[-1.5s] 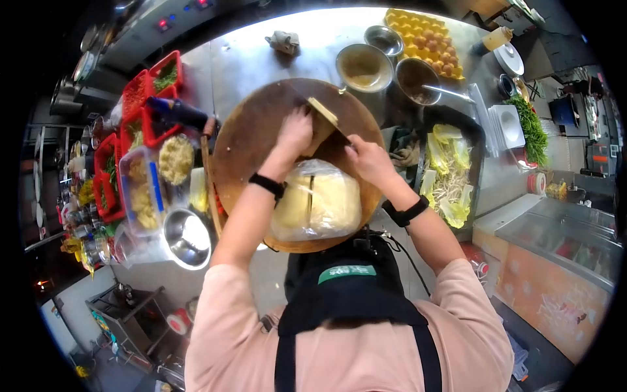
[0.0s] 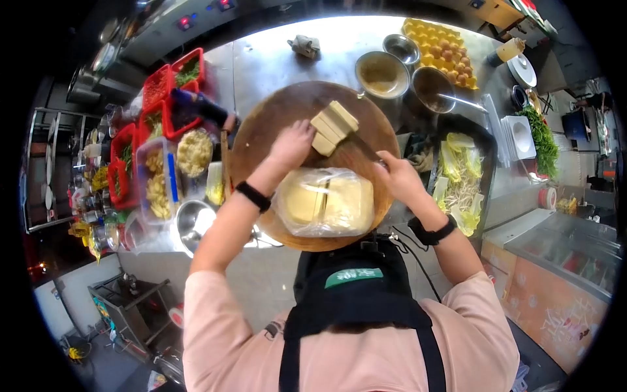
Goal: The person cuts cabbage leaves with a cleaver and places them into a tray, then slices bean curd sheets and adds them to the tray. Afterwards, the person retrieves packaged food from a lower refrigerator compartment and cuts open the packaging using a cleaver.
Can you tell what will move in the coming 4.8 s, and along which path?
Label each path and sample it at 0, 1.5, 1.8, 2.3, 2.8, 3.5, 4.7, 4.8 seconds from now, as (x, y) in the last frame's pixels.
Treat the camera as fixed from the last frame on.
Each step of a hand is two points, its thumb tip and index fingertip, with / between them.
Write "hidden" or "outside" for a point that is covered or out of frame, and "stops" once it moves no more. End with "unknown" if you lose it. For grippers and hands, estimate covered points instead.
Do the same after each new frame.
steel cleaver with wooden handle: (348, 134) (343, 122) stops
stack of sliced bean curd strips: (333, 127) (455, 171) (460, 173) (465, 178) stops
plastic bag of bean curd sheets: (324, 204) (324, 204) (324, 204) (316, 203) (318, 216) (325, 217) (331, 203) (332, 205)
left hand: (304, 149)/(312, 130) (461, 219)/(471, 186) (304, 226)/(269, 208) (260, 221)/(261, 219) (301, 235)/(298, 230) (318, 216)/(326, 187) (335, 209)/(339, 203) (339, 209)/(342, 204)
right hand: (376, 166)/(377, 156) (482, 181)/(476, 175) (465, 198)/(478, 180) (329, 202)/(321, 183) (327, 189)/(324, 183) (322, 203)/(317, 195) (422, 226)/(419, 223) (425, 216)/(422, 212)

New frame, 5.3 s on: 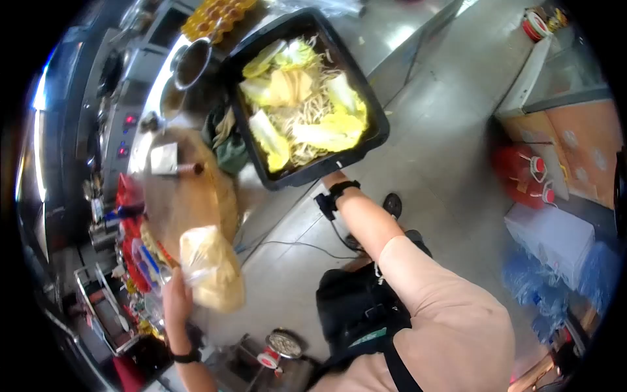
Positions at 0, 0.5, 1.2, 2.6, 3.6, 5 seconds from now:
plastic bag of bean curd sheets: (213, 269) (224, 278) (312, 249) (346, 78) hidden hidden
stainless steel refrigerator door: (407, 73) (345, 139) (369, 120) (453, 106) (376, 157) hidden
stainless steel refrigerator door: hidden (266, 219) (266, 219) hidden (283, 248) (251, 304)
left hand: (185, 286)/(183, 273) (210, 291)/(208, 286) (301, 260)/(300, 252) (334, 80)/(325, 82) (354, 268)/(356, 259) (290, 328)/(279, 329)
right hand: (325, 158)/(319, 157) (310, 147)/(306, 145) (295, 156)/(300, 143) (488, 165)/(492, 142) (390, 204)/(391, 188) (261, 205)/(243, 205)

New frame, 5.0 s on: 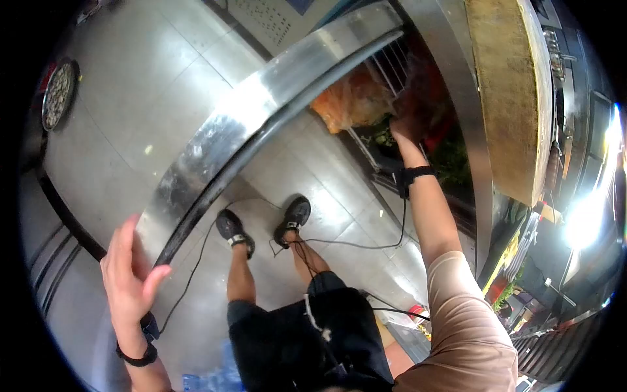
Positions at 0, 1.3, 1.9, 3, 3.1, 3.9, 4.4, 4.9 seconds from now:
steel cleaver with wooden handle: (557, 109) (557, 109) (557, 109) (557, 110) (552, 106) (577, 130) (570, 116) (574, 117)
stainless steel refrigerator door: (260, 113) (252, 134) (342, 185) hidden hidden hidden hidden hidden
orange and white food packet: hidden (388, 81) (435, 358) (590, 141) (578, 120) (555, 80) stops
left hand: (177, 269)/(133, 215) (180, 273)/(138, 227) (285, 323)/(256, 287) unknown
right hand: (397, 117)/(413, 90) (401, 112)/(408, 88) (462, 383)/(469, 374) (569, 176)/(578, 162) (568, 166)/(574, 153) (608, 188)/(605, 184) (598, 180)/(596, 182) (602, 178)/(599, 181)

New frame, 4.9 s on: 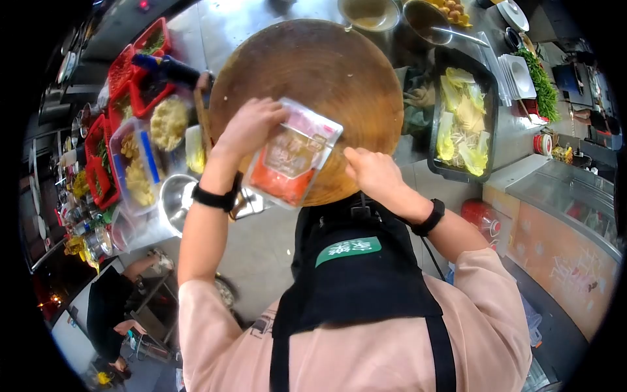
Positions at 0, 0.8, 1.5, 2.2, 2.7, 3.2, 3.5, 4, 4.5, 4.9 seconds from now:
steel cleaver with wooden handle: (315, 139) (316, 140) (319, 140) (314, 143) (315, 141) (304, 136) (301, 136) (320, 143) (320, 137) (310, 139)
left hand: (281, 128)/(284, 121) (280, 127)/(283, 123) (294, 131)/(290, 126) (288, 128)/(285, 129) (291, 133)/(284, 130) (285, 128)/(275, 121) (286, 128)/(274, 118) (291, 131)/(285, 129) (297, 127)/(293, 120) (289, 149)/(273, 139)
right hand: (349, 167)/(355, 161) (349, 166)/(354, 161) (352, 163)/(356, 159) (350, 163)/(352, 160) (348, 161)/(352, 160) (341, 158)/(345, 157) (341, 154)/(342, 153) (352, 162)/(353, 159) (347, 160)/(354, 158) (341, 171)/(341, 159)

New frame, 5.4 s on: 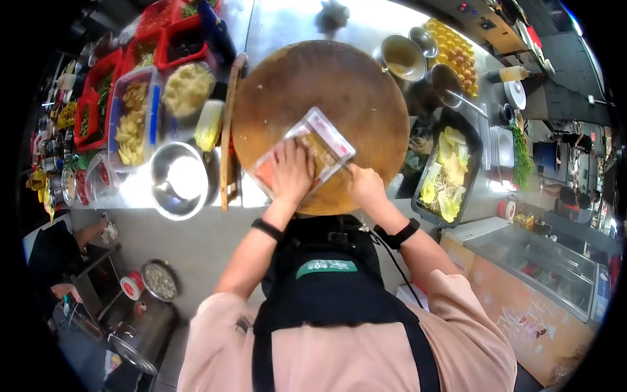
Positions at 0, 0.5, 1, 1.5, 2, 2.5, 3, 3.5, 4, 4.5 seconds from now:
steel cleaver with wooden handle: (324, 144) (299, 118) (357, 115) (356, 121) stops
stack of sliced bean curd strips: (454, 170) (454, 170) (454, 170) (454, 170) (462, 190) (497, 231) (525, 143) outside outside (288, 8)
black tray of cabbage and sprouts: (448, 171) (448, 171) (448, 171) (448, 171) (454, 189) (489, 229) (509, 144) (384, 12) (325, 5) (294, 11)
crumpled grey rag: (332, 17) (332, 17) (332, 17) (332, 17) (332, 17) (332, 17) (337, 12) (314, 36) (312, 38) (319, 40)
left hand: (310, 159)/(299, 142) (315, 163)/(301, 149) (324, 172)/(317, 157) (342, 171)/(327, 169) (331, 159)/(317, 156) (347, 34)/(341, 19) (339, 17)/(347, 10) (306, 30)/(308, 24) (304, 42)/(307, 30) (309, 41)/(314, 29)
right hand: (350, 180)/(350, 173) (338, 157)/(342, 159) (382, 155)/(388, 145) (440, 225)/(430, 227) (445, 232)/(443, 226) (476, 284)/(474, 273) (519, 216)/(514, 206) (435, 41)/(433, 42) (381, 3)/(378, 7) (351, 10)/(357, 5)

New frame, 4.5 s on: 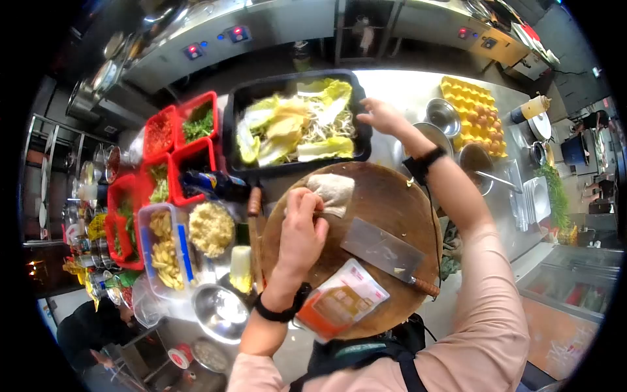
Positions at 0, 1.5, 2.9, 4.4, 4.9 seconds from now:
orange and white food packet: (341, 301) (340, 307) (355, 340) (352, 316) (344, 304)
crumpled grey rag: (330, 193) (384, 147) stops
left hand: (318, 217)/(319, 206) (348, 344)/(328, 329) (329, 364)/(343, 367) (322, 332)/(335, 329) (315, 332)/(321, 317)
right hand: (358, 118)/(362, 104) (358, 313)/(359, 298) (401, 345)/(386, 349) (400, 339)/(391, 333) (388, 333)/(377, 324)

